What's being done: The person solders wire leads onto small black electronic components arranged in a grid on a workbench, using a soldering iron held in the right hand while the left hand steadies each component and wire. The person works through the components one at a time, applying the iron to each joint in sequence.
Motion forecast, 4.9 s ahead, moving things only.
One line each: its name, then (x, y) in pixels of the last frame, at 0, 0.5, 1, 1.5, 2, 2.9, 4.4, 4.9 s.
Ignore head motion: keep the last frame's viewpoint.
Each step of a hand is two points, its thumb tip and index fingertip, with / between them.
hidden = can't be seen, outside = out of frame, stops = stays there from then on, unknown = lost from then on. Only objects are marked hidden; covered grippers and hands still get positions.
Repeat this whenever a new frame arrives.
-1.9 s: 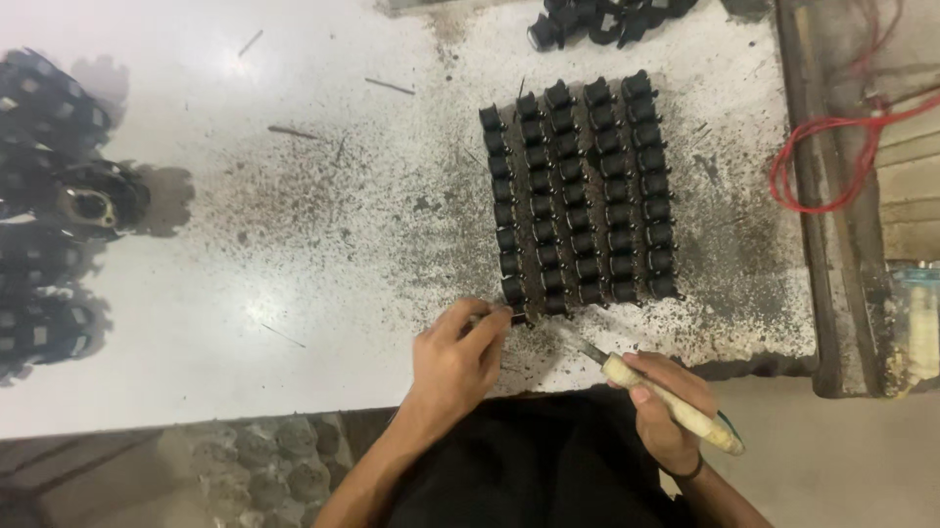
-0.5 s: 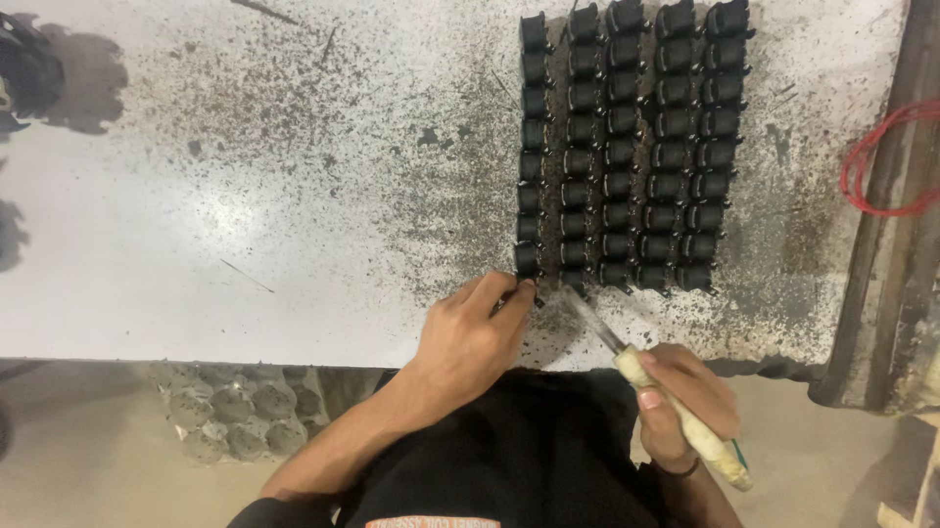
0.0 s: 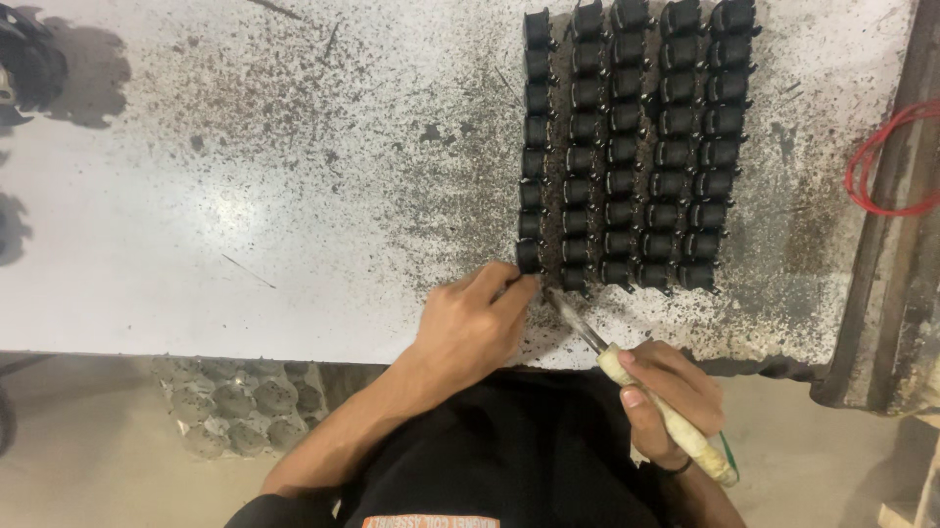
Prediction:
soldering iron with cream handle: (640, 386) (651, 351) (648, 339) (656, 338) (652, 341) (660, 329) (653, 304) (658, 300)
left hand: (518, 300)/(531, 278) (504, 276)/(534, 237) (518, 287)/(530, 258) (523, 282)/(530, 261) (516, 276)/(530, 248) (507, 240)/(520, 212) (526, 235)/(534, 221) (531, 229)/(531, 220)
right hand: (634, 392)/(632, 358) (650, 354)/(659, 330) (657, 346)/(662, 327) (664, 345)/(669, 329) (664, 344)/(667, 327) (678, 334)/(678, 315) (663, 310)/(666, 294) (677, 309)/(678, 292)

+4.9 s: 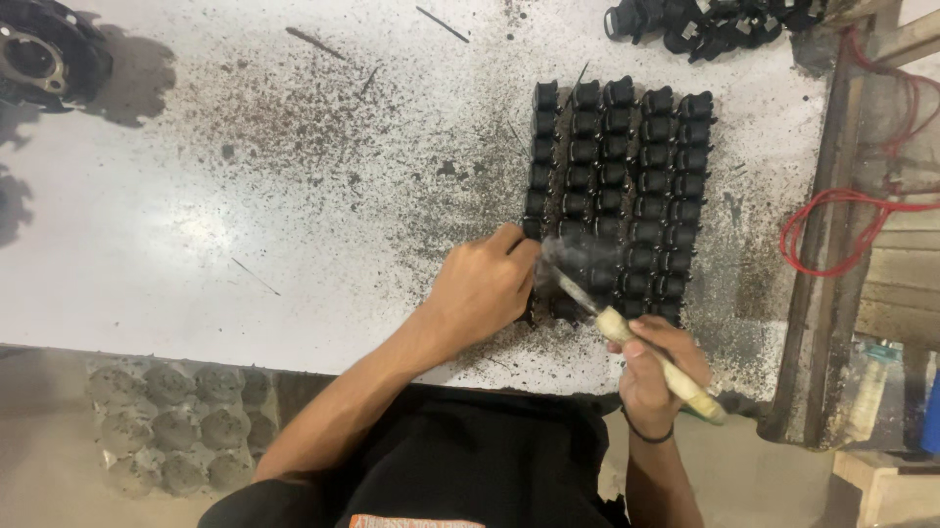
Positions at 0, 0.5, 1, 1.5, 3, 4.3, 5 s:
soldering iron with cream handle: (630, 339) (624, 322) (628, 308) (626, 307) (631, 278) (677, 253) (641, 243)
left hand: (523, 265)/(524, 258) (509, 237)/(541, 209) (518, 252)/(523, 242) (523, 241)/(528, 235) (519, 210)/(536, 196) (539, 194)/(556, 193) (528, 180)/(534, 176)
right hand: (646, 347)/(647, 332) (629, 328)/(633, 312) (637, 310)/(636, 297) (638, 308)/(638, 297) (637, 276)/(636, 265) (685, 254)/(683, 241) (658, 243)/(645, 228)

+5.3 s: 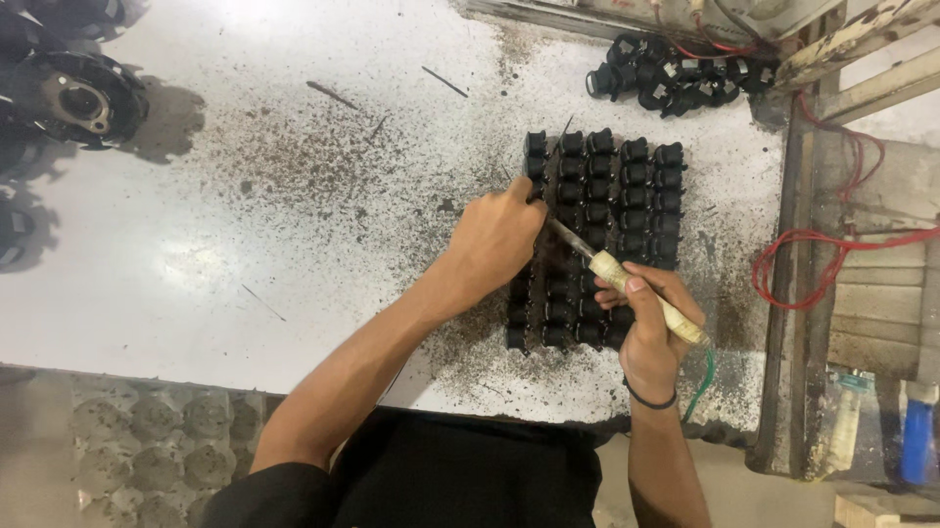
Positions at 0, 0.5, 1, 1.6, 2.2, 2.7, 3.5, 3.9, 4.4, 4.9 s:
soldering iron with cream handle: (624, 279) (633, 275) (658, 268) (630, 250) (625, 251) (633, 248) (676, 227) (628, 214) stops
thin solder wire: (399, 368) (404, 367) (404, 366) (385, 376) hidden hidden hidden hidden (389, 352) (389, 354)
left hand: (523, 225)/(529, 218) (521, 216)/(533, 211) (528, 212)/(527, 211) (525, 192)/(536, 183) (529, 189)/(529, 193) (529, 194)/(536, 189) (549, 162)/(562, 169) (522, 153)/(539, 145) (537, 164)/(536, 164) (533, 169)/(531, 168)
right hand: (637, 278)/(627, 265) (644, 278)/(634, 262) (665, 273)/(657, 255) (643, 252)/(634, 237) (638, 249)/(628, 238) (643, 251)/(634, 239) (683, 228)/(677, 212) (646, 214)/(635, 201) stops

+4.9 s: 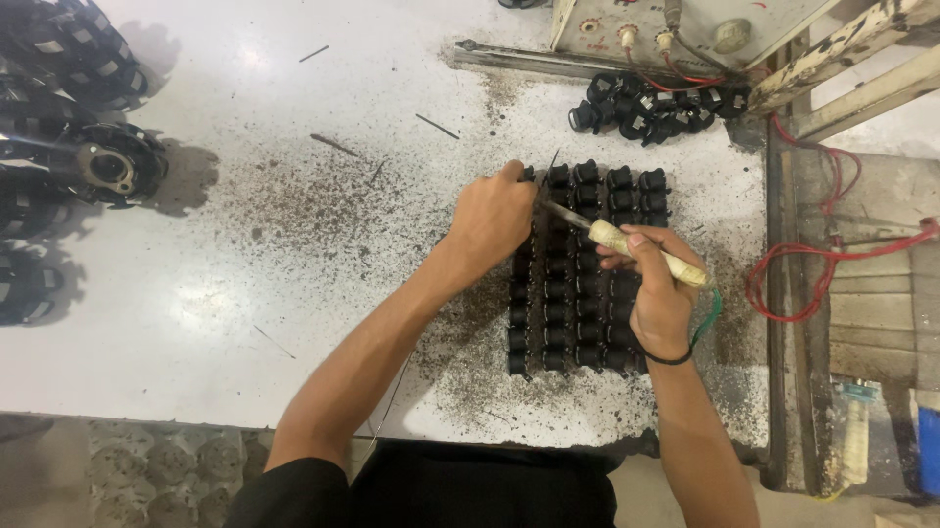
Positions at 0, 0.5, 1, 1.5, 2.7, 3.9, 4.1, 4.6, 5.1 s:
soldering iron with cream handle: (621, 242) (619, 241) (624, 239) (629, 210) (624, 216) (644, 219) (643, 221) (646, 219) (653, 216)
thin solder wire: (397, 386) (398, 387) (398, 386) (412, 359) (400, 371) (399, 384) stops
left hand: (525, 201)/(524, 201) (526, 194)/(528, 193) (522, 197)/(525, 194) (553, 124)/(568, 109) (527, 171)/(532, 172) (554, 165)/(568, 161) (560, 169)/(571, 164) (561, 167)/(567, 169) (563, 174)/(559, 176)
right hand: (638, 237)/(625, 229) (632, 239)/(621, 228) (634, 237)/(625, 228) (645, 210)/(633, 200) (637, 212)/(624, 203) (654, 208)/(644, 197) (651, 212)/(641, 200) (660, 211)/(647, 203) (664, 210)/(652, 200)

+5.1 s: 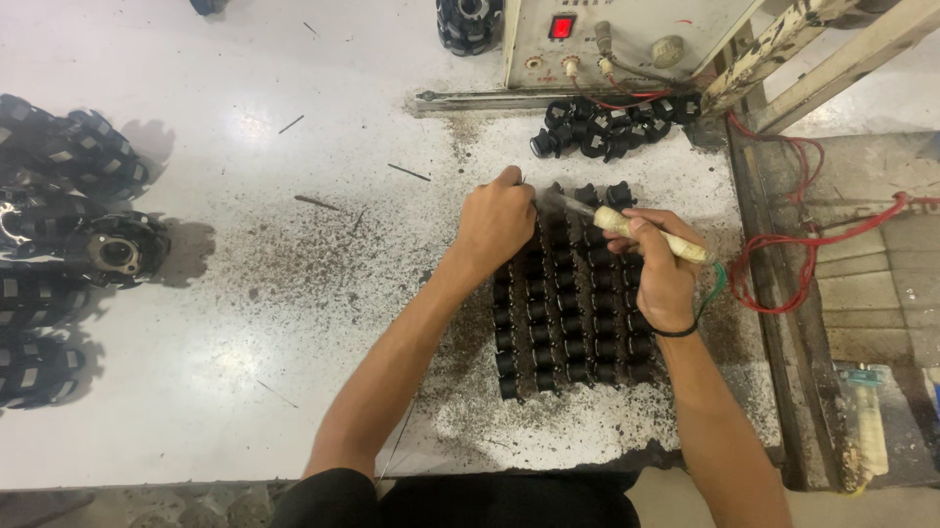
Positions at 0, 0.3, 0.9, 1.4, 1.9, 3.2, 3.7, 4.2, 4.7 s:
soldering iron with cream handle: (626, 226) (617, 227) (636, 239) (624, 242) (628, 245) (650, 243) (638, 276) stops
left hand: (532, 198)/(530, 201) (530, 191)/(530, 194) (529, 199)/(531, 191) (530, 214)/(533, 213) (530, 221)/(538, 215) (530, 216)/(536, 204) (527, 248)/(536, 240) stops
right hand: (634, 219)/(623, 211) (628, 219)/(615, 211) (646, 224)/(633, 220) (634, 231)/(621, 228) (641, 236)/(628, 235) (666, 232)/(649, 229) (648, 271)/(636, 263) stops

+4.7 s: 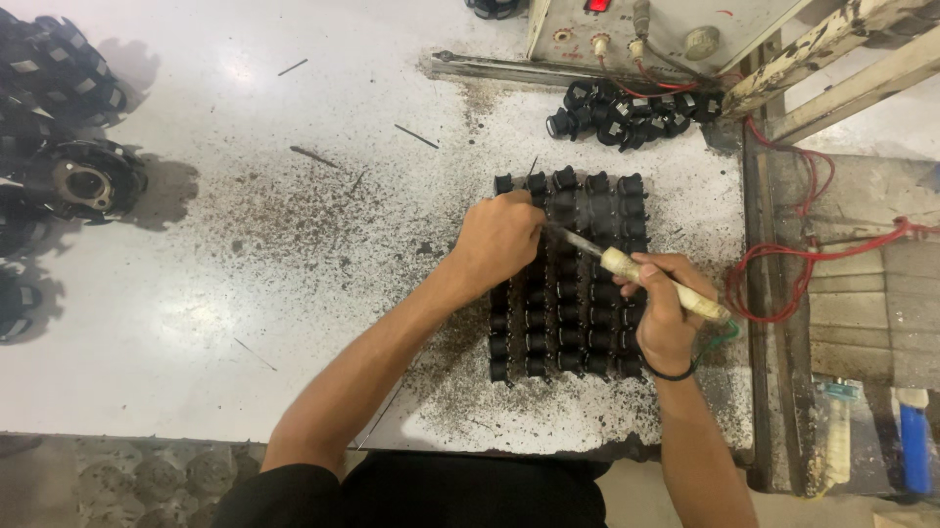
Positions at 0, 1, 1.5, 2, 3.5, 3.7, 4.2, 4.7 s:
soldering iron with cream handle: (636, 270) (655, 284) (642, 283) (642, 285) (652, 298) (641, 295) (648, 311) (651, 308)
left hand: (532, 226)/(537, 226) (527, 238)/(533, 227) (532, 247)/(531, 247) (528, 254)/(537, 250) (525, 259)/(528, 246) (525, 260)/(528, 247) (524, 278)/(532, 272) (528, 278)/(531, 272)
right hand: (654, 266)/(642, 257) (669, 272)/(655, 270) (654, 274)/(642, 270) (655, 277)/(642, 273) (664, 289)/(653, 283) (654, 285)/(642, 279) (658, 300)/(646, 299) (665, 297)/(650, 298)

